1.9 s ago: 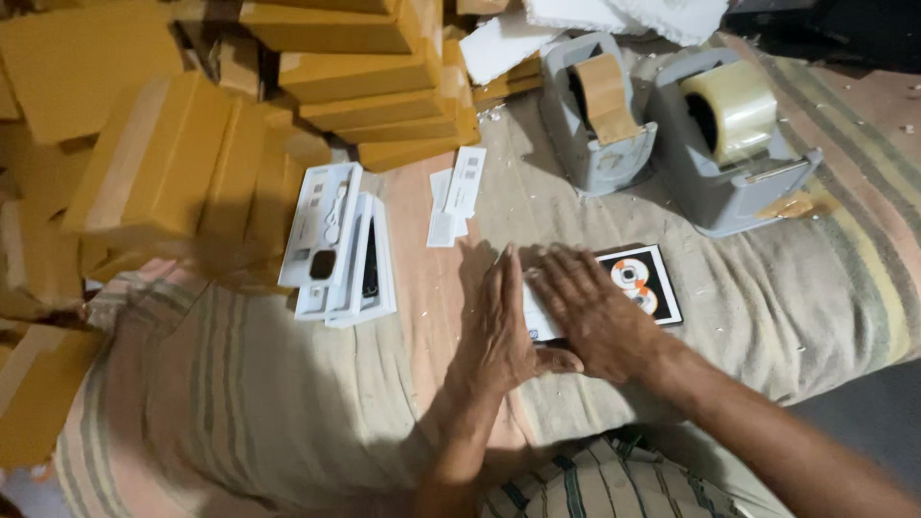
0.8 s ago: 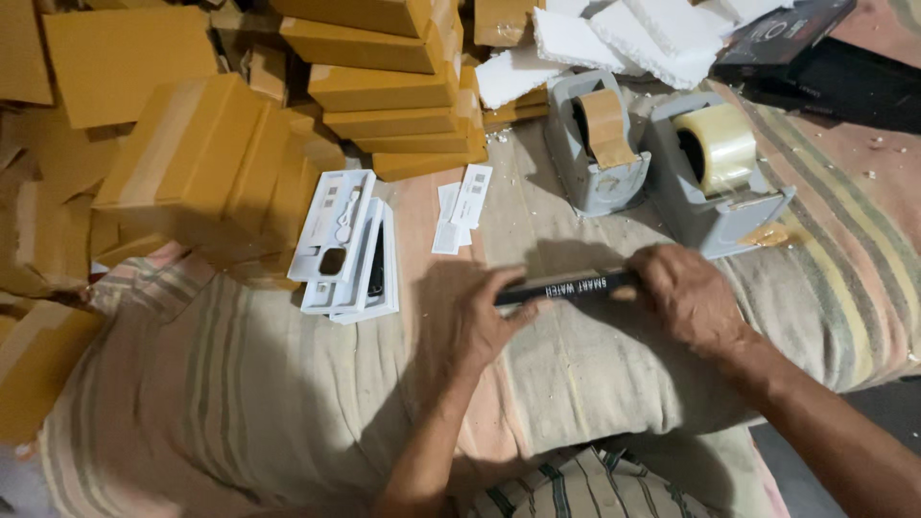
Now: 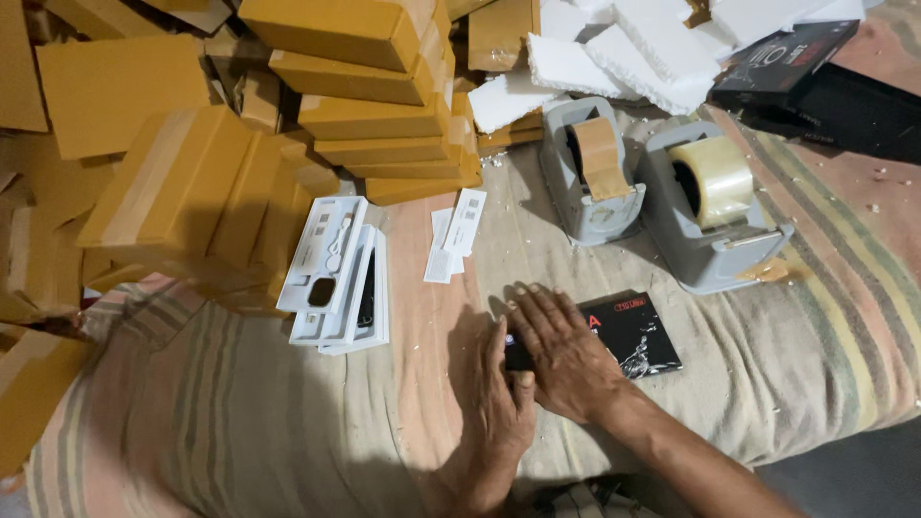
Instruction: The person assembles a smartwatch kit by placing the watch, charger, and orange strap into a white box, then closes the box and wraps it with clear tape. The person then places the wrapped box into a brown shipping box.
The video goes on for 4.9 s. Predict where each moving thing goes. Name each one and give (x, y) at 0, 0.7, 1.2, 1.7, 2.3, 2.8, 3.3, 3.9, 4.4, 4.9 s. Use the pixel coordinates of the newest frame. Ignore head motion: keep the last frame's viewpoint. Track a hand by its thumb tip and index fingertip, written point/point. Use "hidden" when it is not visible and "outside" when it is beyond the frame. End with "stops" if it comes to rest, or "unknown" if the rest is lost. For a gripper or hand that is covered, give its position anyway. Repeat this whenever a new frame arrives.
black smartwatch box: (602, 338) (608, 325) (584, 307) (575, 310) (575, 310) (575, 310) (575, 310) (575, 310) (575, 310) (624, 320)
open brown shipping box: (122, 91) (122, 91) (122, 91) (122, 91) (122, 91) (122, 91) (122, 91) (79, 121) outside (336, 310)
left hand: (531, 369)/(500, 319) (531, 364)/(520, 337) (526, 363)/(508, 349) (248, 365)/(247, 363) (283, 377)/(279, 390) (261, 371)/(260, 388) (166, 52)/(147, 26) (163, 70)/(155, 72) outside (110, 313)/(108, 312)
right hand: (513, 374)/(517, 305) (647, 373)/(628, 283) (594, 344)/(575, 286) (526, 403)/(505, 359) (512, 364)/(498, 346) (519, 367)/(513, 349) (488, 388)/(482, 364) (466, 401)/(455, 364) (469, 406)/(453, 361) (598, 383)/(600, 288)

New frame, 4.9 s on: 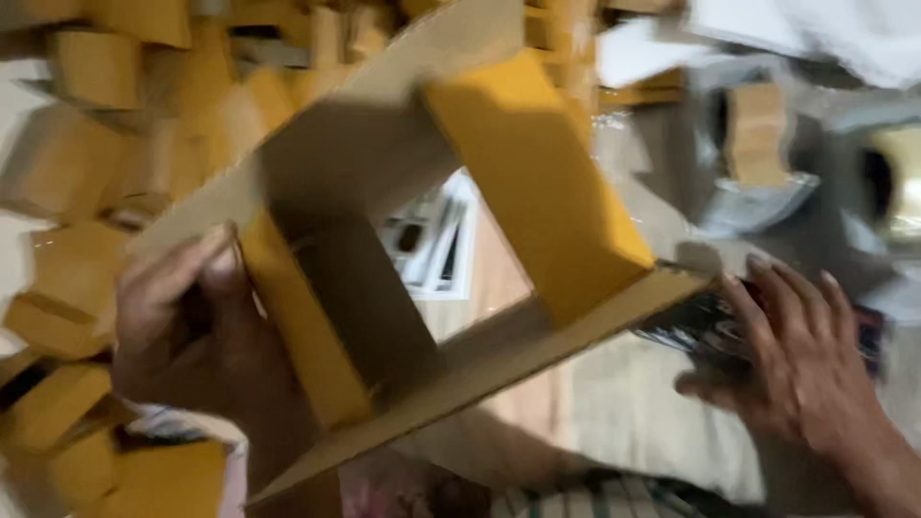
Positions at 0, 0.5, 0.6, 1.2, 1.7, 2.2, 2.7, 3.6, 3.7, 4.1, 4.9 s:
black smartwatch box: (748, 328) outside outside outside stops
open brown shipping box: (432, 266) (556, 323) (582, 321) (687, 294) (716, 333) (708, 327) (709, 315) (713, 273) (673, 304) (670, 306) (676, 313)
left hand: (230, 244)/(229, 243) (422, 280)/(425, 274) (453, 274)/(458, 269) (585, 276)/(561, 242) (632, 327)/(586, 237) (561, 274)/(602, 239) (609, 290)/(608, 243) (589, 293)/(584, 263) (580, 320)/(583, 283) (615, 316)/(610, 252) (565, 303)/(572, 240)
right hand: (701, 393)/(734, 289) outside outside (817, 329)/(785, 308) (795, 343)/(810, 326) (814, 290)/(812, 259) (847, 284)/(818, 240) (817, 292)/(807, 254) (765, 343)/(727, 301) (734, 328)/(723, 297) (811, 342)/(774, 319)

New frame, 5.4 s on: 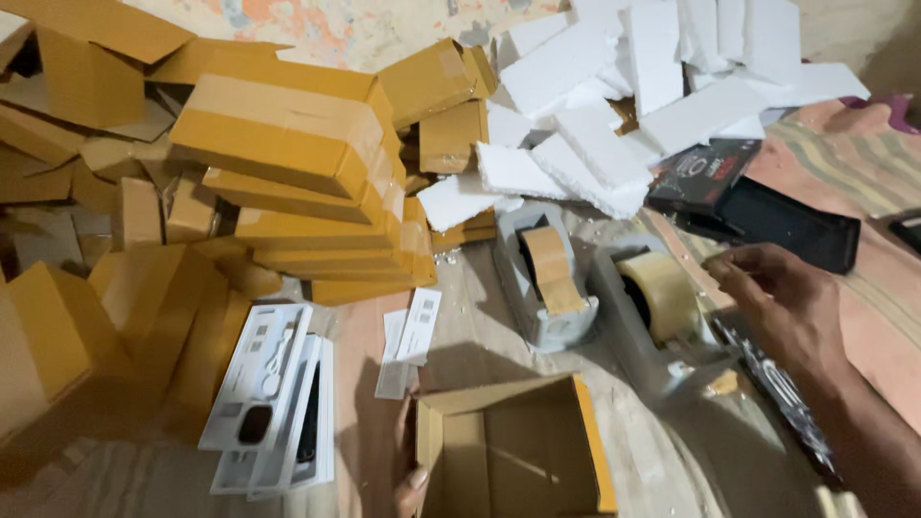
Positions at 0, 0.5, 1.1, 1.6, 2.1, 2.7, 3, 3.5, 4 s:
open brown shipping box: (511, 453) (513, 438) (521, 439) (485, 455) (499, 452) (528, 430) (517, 430) (516, 427) (509, 425)
white foam sheet: (600, 147) (601, 145) (660, 178) (611, 391) (505, 428) (528, 424) (517, 433) stops
left hand: (411, 466)/(402, 387) (409, 464)/(400, 393) (417, 452)/(409, 379) (430, 445)/(416, 372) (442, 443)/(406, 377) (571, 466)/(540, 350) (561, 465)/(550, 378) (530, 429)/(531, 428) (533, 443)/(532, 448)
right hand: (717, 268)/(717, 263) (615, 221)/(637, 195) (755, 178)/(747, 185) (664, 339)/(665, 343) (550, 379)/(578, 378) (548, 362)/(551, 361) (580, 396)/(585, 350) (605, 412)/(601, 380) (605, 420)/(601, 398)

